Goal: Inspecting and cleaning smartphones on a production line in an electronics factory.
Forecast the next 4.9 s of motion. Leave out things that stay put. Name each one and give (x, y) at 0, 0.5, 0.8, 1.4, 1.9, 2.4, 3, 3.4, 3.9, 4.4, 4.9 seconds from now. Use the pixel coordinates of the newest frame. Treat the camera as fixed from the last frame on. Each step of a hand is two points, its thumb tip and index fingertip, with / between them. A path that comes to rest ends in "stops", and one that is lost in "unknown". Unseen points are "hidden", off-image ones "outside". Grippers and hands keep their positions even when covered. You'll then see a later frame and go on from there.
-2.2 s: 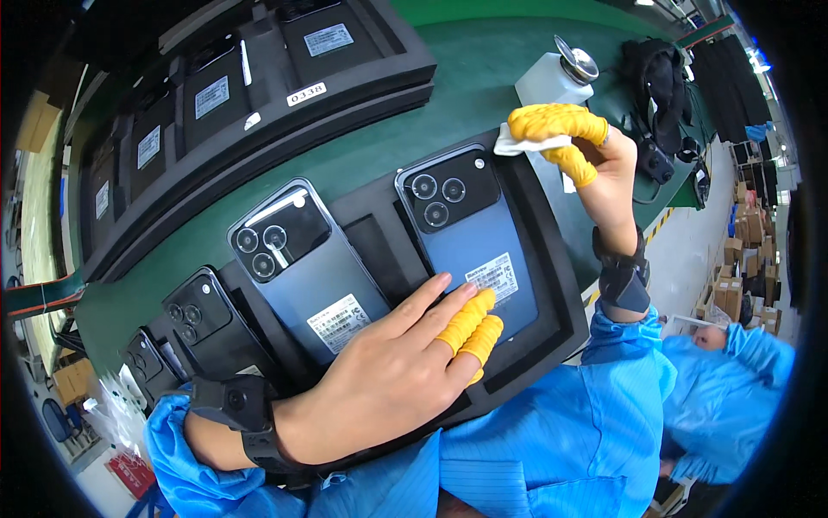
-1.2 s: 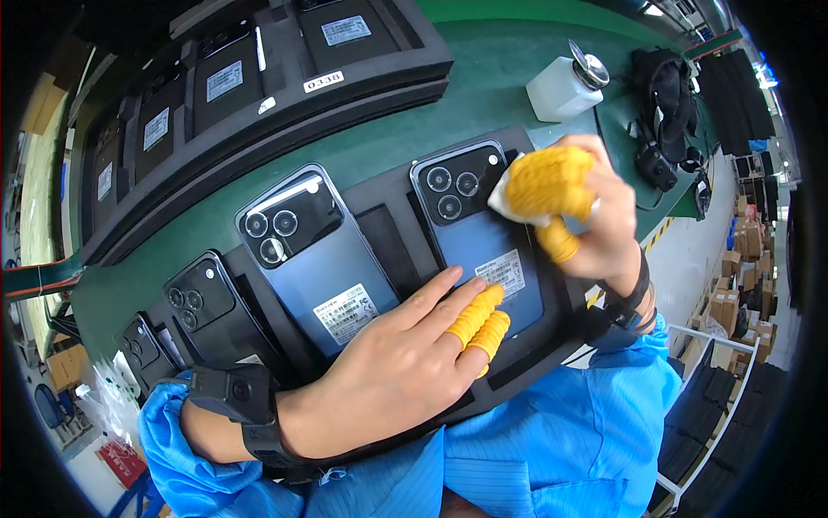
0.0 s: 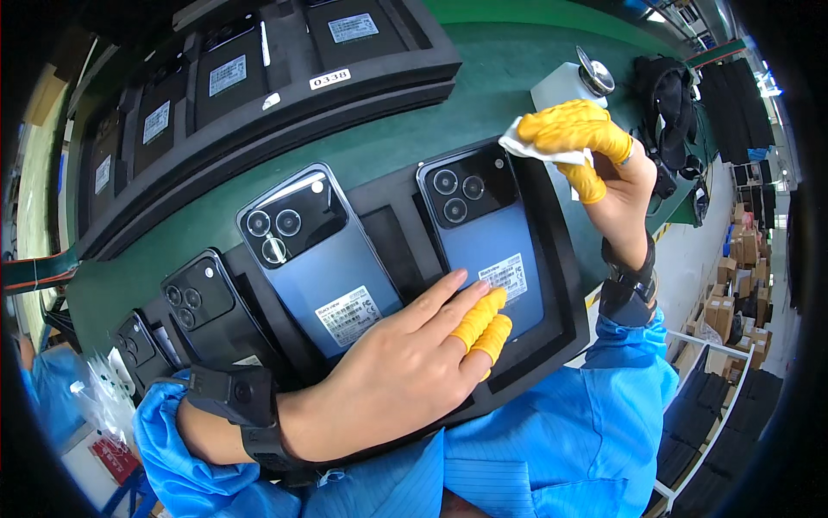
white cleaning cloth: (537, 148) (514, 193) (474, 170) (471, 151) (508, 139) (477, 171) (486, 169) (484, 159) (482, 164) (513, 173) (474, 168)
right hand: (549, 157)/(546, 140) (528, 208)/(513, 197) (488, 195)/(478, 179) (488, 209)/(474, 198) (515, 143)/(500, 134) (487, 193)/(463, 175) (497, 200)/(463, 187) (493, 192)/(462, 184) (492, 197)/(458, 190) (514, 202)/(498, 193) (494, 187)/(474, 158)

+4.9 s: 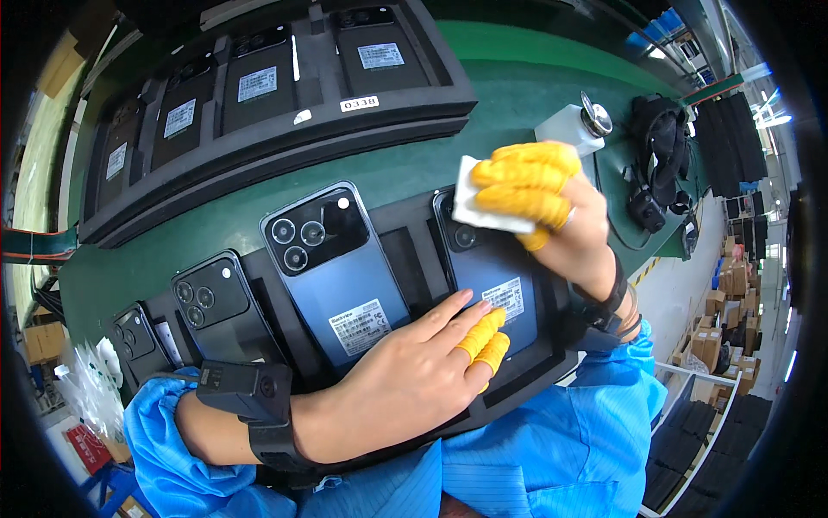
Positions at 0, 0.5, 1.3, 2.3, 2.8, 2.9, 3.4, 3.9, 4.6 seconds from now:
white cleaning cloth: (483, 198) (503, 186) (475, 205) (510, 250) (529, 229) (536, 252) (532, 231) (517, 210) (483, 211)
right hand: (498, 217)/(484, 190) (515, 206)/(503, 189) (510, 209)/(494, 195) (530, 267)/(522, 256) (543, 240)/(534, 226) (552, 259)/(542, 250) (547, 248)/(538, 234) (530, 235)/(524, 215) (495, 248)/(487, 239)

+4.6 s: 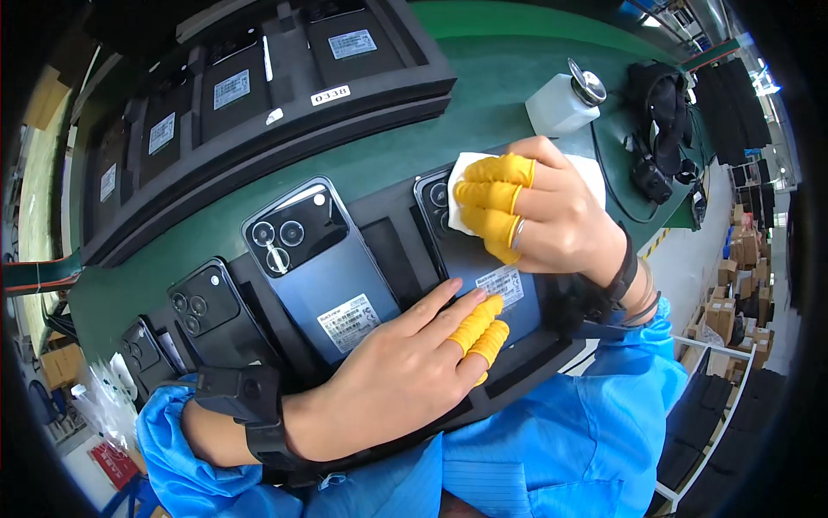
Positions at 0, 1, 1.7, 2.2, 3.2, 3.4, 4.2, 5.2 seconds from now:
white cleaning cloth: (471, 193) (454, 171) (477, 181) (457, 179) (571, 148) (516, 165) (474, 179) (471, 181)
left hand: (472, 376)/(465, 352) (475, 374)/(463, 353) (481, 373)/(472, 344) (481, 373)/(471, 349) (480, 371)/(475, 342) (478, 373)/(478, 341) (474, 373)/(470, 345) (476, 372)/(470, 347)
right hand: (487, 232)/(476, 222) (475, 238)/(469, 223) (499, 189)/(482, 182) (479, 221)/(463, 207) (581, 159)/(575, 142) (528, 171)/(520, 153) (490, 197)/(462, 191) (484, 202)/(461, 203)

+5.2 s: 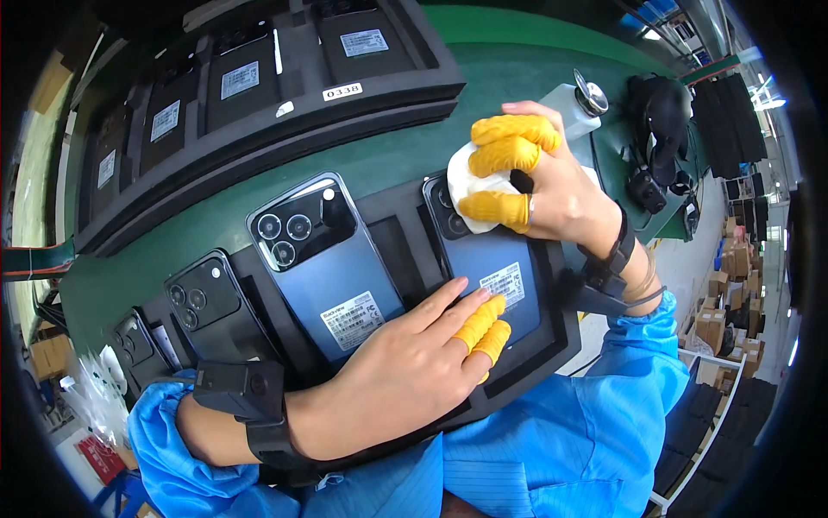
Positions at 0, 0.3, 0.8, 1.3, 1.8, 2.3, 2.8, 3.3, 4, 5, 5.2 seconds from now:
white cleaning cloth: (476, 184) (475, 170) (539, 183) (542, 137) (508, 168) (538, 161) (477, 197) (505, 214) (479, 182) (502, 163) (515, 191)
right hand: (487, 205)/(466, 204) (487, 195)/(465, 189) (530, 205)/(520, 192) (539, 147)/(533, 128) (523, 179)/(499, 171) (538, 177)/(528, 153) (495, 228)/(483, 211) (517, 245)/(506, 230) (507, 194)/(493, 180) (520, 178)/(512, 156) (529, 214)/(519, 195)

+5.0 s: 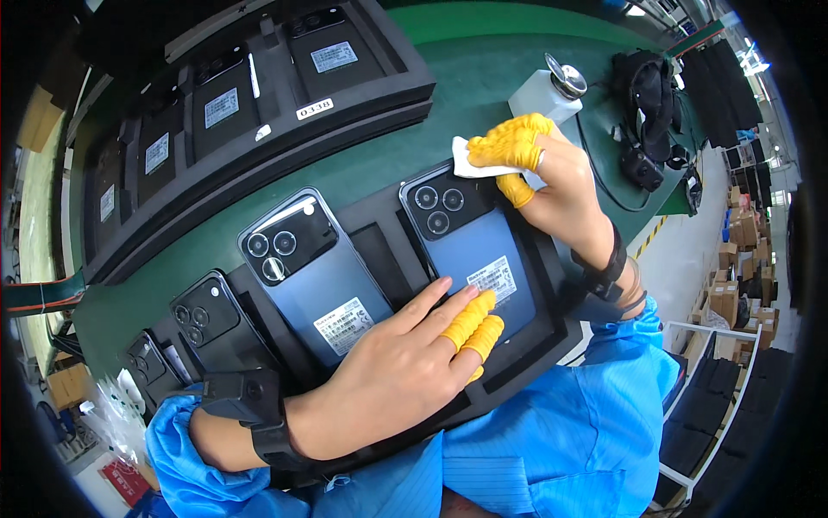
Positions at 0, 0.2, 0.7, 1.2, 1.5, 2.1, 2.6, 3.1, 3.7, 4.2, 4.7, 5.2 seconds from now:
white cleaning cloth: (480, 159) (497, 186) (435, 185) (480, 161) (506, 198) (464, 173) (483, 168) (534, 199) (515, 193) (514, 195) (522, 186) (496, 184)
right hand: (501, 172)/(488, 151) (515, 207)/(500, 189) (472, 190)/(445, 175) (502, 171)/(486, 154) (520, 219)/(507, 200) (490, 184)/(474, 173) (504, 183)/(490, 166) (546, 215)/(535, 196) (530, 213)/(518, 193) (530, 215)/(522, 200) (542, 188)/(526, 175) (512, 205)/(502, 188)

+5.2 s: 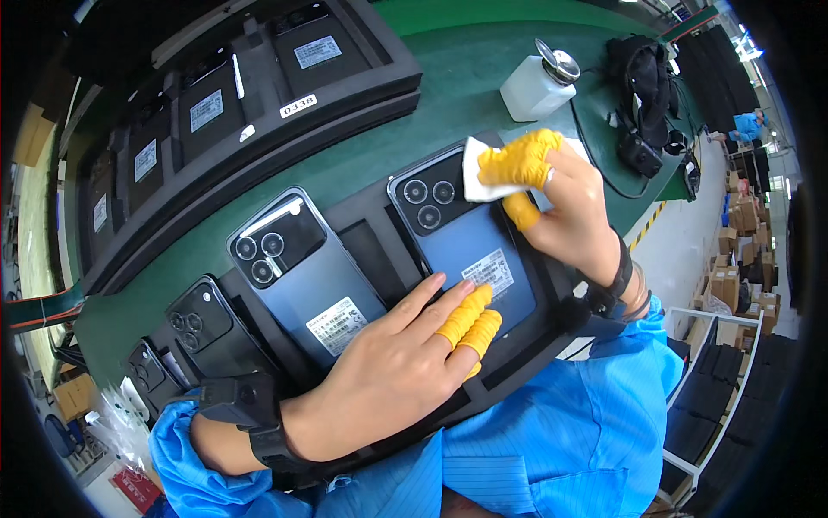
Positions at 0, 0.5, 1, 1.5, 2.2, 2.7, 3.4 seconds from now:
white cleaning cloth: (488, 175) (537, 187) (482, 247) (515, 250) (442, 222) (451, 193) (456, 228)
left hand: (466, 360)/(468, 329) (461, 359)/(476, 329) (461, 304)/(453, 231) (447, 259)/(447, 197) (433, 242)/(422, 183) (417, 232)/(394, 164) (419, 243)/(410, 183)
right hand: (505, 196)/(494, 180) (557, 189)/(541, 155) (530, 219)/(491, 197) (518, 226)/(500, 199) (533, 172)/(475, 141) (485, 230)/(492, 142) (472, 239)/(481, 187)

